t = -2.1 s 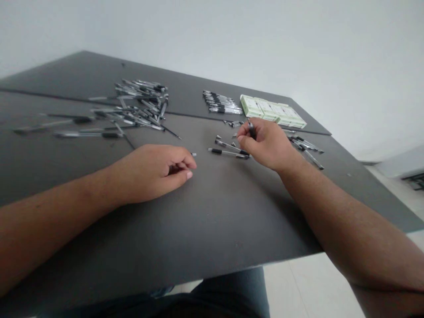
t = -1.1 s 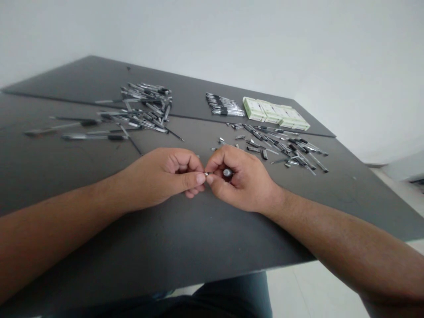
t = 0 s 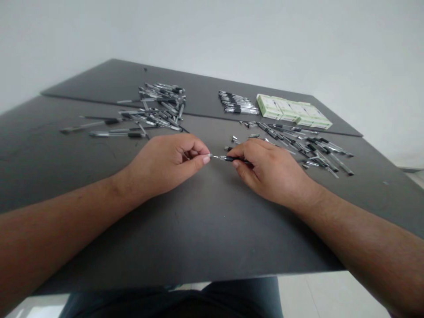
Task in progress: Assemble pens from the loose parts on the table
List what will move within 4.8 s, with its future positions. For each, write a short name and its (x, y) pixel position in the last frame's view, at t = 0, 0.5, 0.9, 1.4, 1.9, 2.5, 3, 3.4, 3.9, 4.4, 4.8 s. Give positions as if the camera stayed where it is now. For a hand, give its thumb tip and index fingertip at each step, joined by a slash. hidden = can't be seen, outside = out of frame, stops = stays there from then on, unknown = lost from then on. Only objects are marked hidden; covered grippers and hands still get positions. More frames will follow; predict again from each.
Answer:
clear pen with black grip: (235, 160) (227, 164) (226, 164) (232, 166) (231, 167) (232, 169) (231, 168) (230, 169) (230, 170) (226, 170) (279, 134)
silver pen tip: (211, 156) (215, 162) (214, 163) (215, 164) (214, 166) (213, 166) (212, 167) (213, 168) (213, 169) (210, 168) (220, 159)
left hand: (207, 158)/(204, 159) (209, 165)/(208, 167) (210, 166)/(208, 167) (211, 167)/(209, 168) (209, 167)/(208, 168) (207, 168)/(206, 169) (207, 168)/(205, 173) (207, 167)/(206, 173) (207, 168)/(205, 175) (206, 170)/(202, 173) (206, 169)/(204, 166)
right hand: (236, 161)/(226, 158) (230, 167)/(219, 162) (229, 168)/(223, 165) (228, 169)/(225, 167) (226, 170)/(223, 169) (230, 170)/(219, 166) (232, 169)/(230, 171) (232, 169)/(231, 174) (231, 171)/(229, 176) (230, 170)/(223, 172) (275, 139)/(275, 142)

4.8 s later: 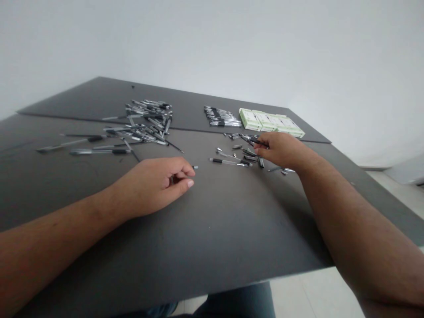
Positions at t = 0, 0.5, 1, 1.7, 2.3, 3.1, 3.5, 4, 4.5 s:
clear pen with black grip: (260, 144) (253, 151) (241, 156) (217, 187) (227, 165) (225, 165) (220, 170) stops
clear pen cap: hidden hidden hidden (196, 188) (198, 177) (195, 166) (199, 170) stops
silver pen tip: (205, 171) (215, 161) (224, 153) (199, 193) (211, 164) (207, 165) hidden hidden hidden
left hand: (191, 181)/(189, 178) (190, 183)/(189, 185) (191, 183)/(193, 181) (193, 191)/(195, 191) (188, 179)/(190, 179) (186, 170)/(185, 170) (188, 174)/(188, 173) (192, 177)/(193, 175) (191, 174)/(190, 182)
right hand: (256, 149)/(257, 152) (251, 159)/(251, 159) (238, 160)/(236, 157) (210, 188)/(204, 189) (218, 173)/(219, 167) (225, 168)/(222, 167) (222, 172)/(219, 171) (224, 173)/(215, 173) (224, 173)/(214, 173)

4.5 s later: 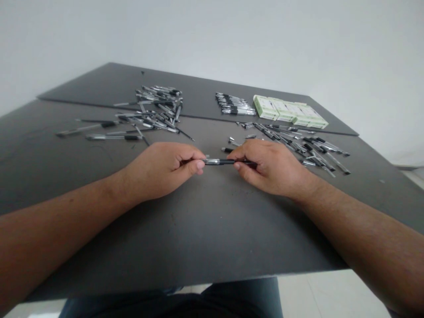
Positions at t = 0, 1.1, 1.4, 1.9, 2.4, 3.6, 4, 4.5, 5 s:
clear pen with black grip: (233, 162) (232, 166) (232, 164) (262, 122) (239, 115) hidden hidden hidden hidden
thin ink refill: hidden hidden hidden hidden hidden hidden hidden (240, 148) (220, 170)
clear pen cap: (212, 162) (211, 166) (211, 164) (243, 120) hidden hidden hidden hidden hidden
left hand: (202, 163)/(201, 171) (201, 168)/(200, 176) (202, 167)/(200, 173) (203, 167)/(204, 173) (203, 169)/(205, 176) (204, 172)/(204, 175) (203, 173)/(203, 175) (205, 166)/(209, 150) (203, 167)/(203, 172)
right hand: (237, 163)/(227, 163) (235, 166)/(226, 167) (235, 165)/(227, 166) (260, 125)/(254, 123) (244, 118)/(240, 118) (278, 148)/(276, 149) (277, 145)/(275, 147) (254, 152)/(251, 154) (235, 166)/(232, 167)

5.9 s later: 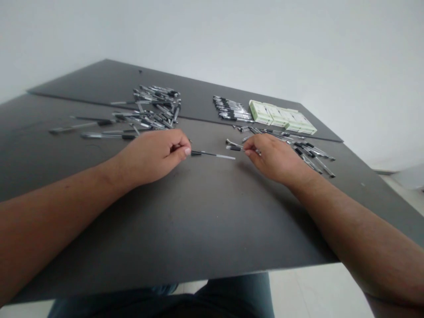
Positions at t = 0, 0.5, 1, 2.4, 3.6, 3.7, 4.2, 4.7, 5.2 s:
clear pen barrel with black grip: (245, 149) (256, 149) (254, 151) (252, 152) (234, 165) (235, 163) (233, 166) (234, 166) (228, 173)
clear pen barrel with black grip: (193, 153) (189, 145) (190, 141) (190, 141) (179, 143) stops
thin ink refill: (212, 155) (206, 145) (209, 147) (209, 149) (206, 164) (207, 162) (207, 165) (209, 164) (207, 171)
left hand: (187, 152)/(185, 153) (182, 143)/(178, 146) (182, 144)/(179, 148) (184, 146)/(180, 149) (198, 169)/(202, 159) (195, 165)/(195, 157) (200, 171)/(204, 163) (198, 169)/(197, 166) (198, 172)/(199, 172)
right hand: (247, 151)/(242, 149) (256, 149)/(246, 146) (253, 152)/(243, 150) (252, 153)/(241, 152) (236, 167)/(227, 167) (237, 165)/(228, 165) (235, 168)/(227, 169) (234, 169)/(227, 170) (230, 175)/(223, 176)

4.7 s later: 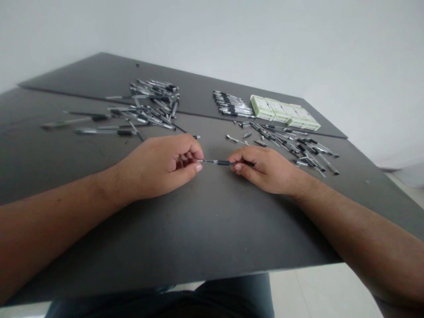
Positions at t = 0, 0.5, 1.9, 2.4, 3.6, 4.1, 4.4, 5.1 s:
clear pen barrel with black grip: (235, 163) (229, 170) (256, 137) (254, 142) (246, 146) (237, 160) (238, 172) (236, 161)
clear pen barrel with black grip: (237, 140) (237, 140) (237, 140) (237, 140) (207, 171) (209, 161) stops
silver pen tip: hidden hidden hidden hidden hidden (224, 165) (219, 177) (210, 161)
left hand: (197, 166)/(196, 163) (197, 169)/(198, 169) (205, 171)/(213, 161) (204, 174)/(212, 168) (200, 169)/(203, 173) (215, 173)/(214, 174) (222, 178)/(215, 185) (204, 163)/(204, 163)
right hand: (235, 166)/(227, 167) (231, 172)/(223, 174) (246, 148)/(245, 144) (252, 145)/(249, 145) (240, 150)/(239, 149) (229, 167)/(229, 166) (220, 177)/(218, 176) (234, 163)/(231, 162)

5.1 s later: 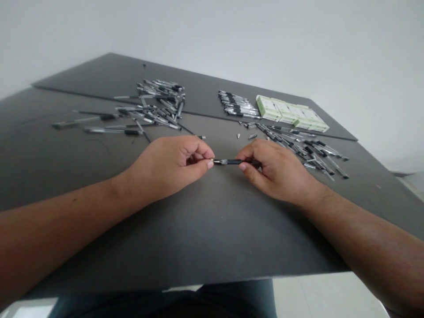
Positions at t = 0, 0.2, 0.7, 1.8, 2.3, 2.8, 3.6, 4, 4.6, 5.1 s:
clear pen barrel with black grip: (242, 163) (242, 161) (242, 161) (236, 169) (236, 170) (237, 169) (237, 169) (238, 171) stops
silver pen tip: (216, 162) (216, 161) (215, 160) (217, 167) stops
left hand: (209, 164)/(209, 164) (209, 166)/(211, 166) (207, 161)/(207, 161) (209, 168)/(211, 171) (209, 169)/(211, 173) (209, 168)/(210, 169) (211, 169)/(210, 174) (211, 169)/(211, 174) stops
right hand: (240, 164)/(236, 164) (239, 165)/(235, 164) (240, 163)/(236, 163) (235, 171)/(231, 171) (234, 172)/(230, 173) (238, 170)/(232, 171) (238, 170)/(232, 172) (236, 173)/(232, 175) stops

